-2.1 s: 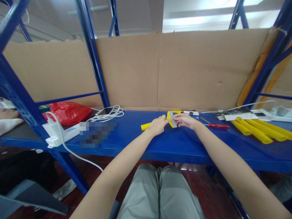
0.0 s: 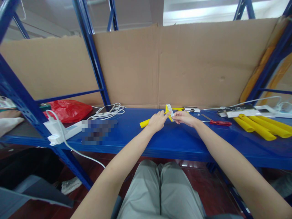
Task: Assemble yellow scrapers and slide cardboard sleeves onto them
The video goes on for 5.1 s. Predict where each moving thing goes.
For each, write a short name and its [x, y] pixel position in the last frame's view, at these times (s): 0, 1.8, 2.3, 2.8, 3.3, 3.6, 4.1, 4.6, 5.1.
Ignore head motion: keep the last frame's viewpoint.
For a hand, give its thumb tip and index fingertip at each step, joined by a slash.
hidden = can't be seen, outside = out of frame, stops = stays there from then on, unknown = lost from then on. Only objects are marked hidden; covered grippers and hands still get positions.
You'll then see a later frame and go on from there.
metal scraper blade: [171, 112] [172, 120] stops
yellow plastic clamp plate: hidden [188, 115] [188, 115] [188, 115] [188, 115] [188, 115] [188, 114] [192, 111] [179, 114]
left hand: [160, 119]/[169, 112] [164, 122]/[170, 120] stops
right hand: [170, 118]/[174, 119] [202, 115]/[200, 114] [202, 116]/[201, 115] unknown

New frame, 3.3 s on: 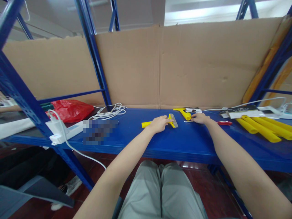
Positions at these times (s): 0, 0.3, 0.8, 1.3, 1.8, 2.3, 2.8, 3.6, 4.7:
yellow plastic clamp plate: [190, 116] [190, 115] [190, 115] [194, 112] [181, 114] [180, 115] [177, 116] [173, 119] [172, 117]
left hand: [166, 123]/[173, 121] [166, 123]/[173, 121] [166, 123]/[173, 121] [167, 123]/[173, 121] [167, 123]/[173, 121] [167, 123]/[173, 120] [166, 123]/[171, 115] stops
right hand: [190, 120]/[188, 117] [190, 119]/[189, 119] [194, 117]/[192, 117] [197, 108]/[196, 109] [182, 110]/[180, 110] [178, 113]/[178, 112] [177, 114]/[177, 114] [173, 117]/[176, 118] [173, 118]/[175, 118]

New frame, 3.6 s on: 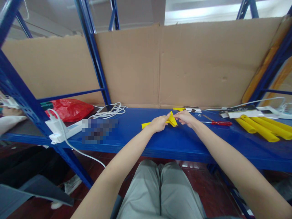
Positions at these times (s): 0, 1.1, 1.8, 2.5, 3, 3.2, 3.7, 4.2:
metal scraper blade: hidden hidden [173, 115] [173, 117] [174, 121] stops
left hand: [166, 123]/[171, 113] [164, 120]/[170, 115] [163, 120]/[170, 113] [165, 120]/[171, 115] [168, 124]/[172, 119] stops
right hand: [172, 116]/[176, 117] [172, 118]/[174, 117] [170, 118]/[174, 118] [169, 121]/[174, 122] [195, 113]/[193, 114] [198, 115]/[194, 114] [192, 115]/[189, 115] [199, 117]/[195, 117]

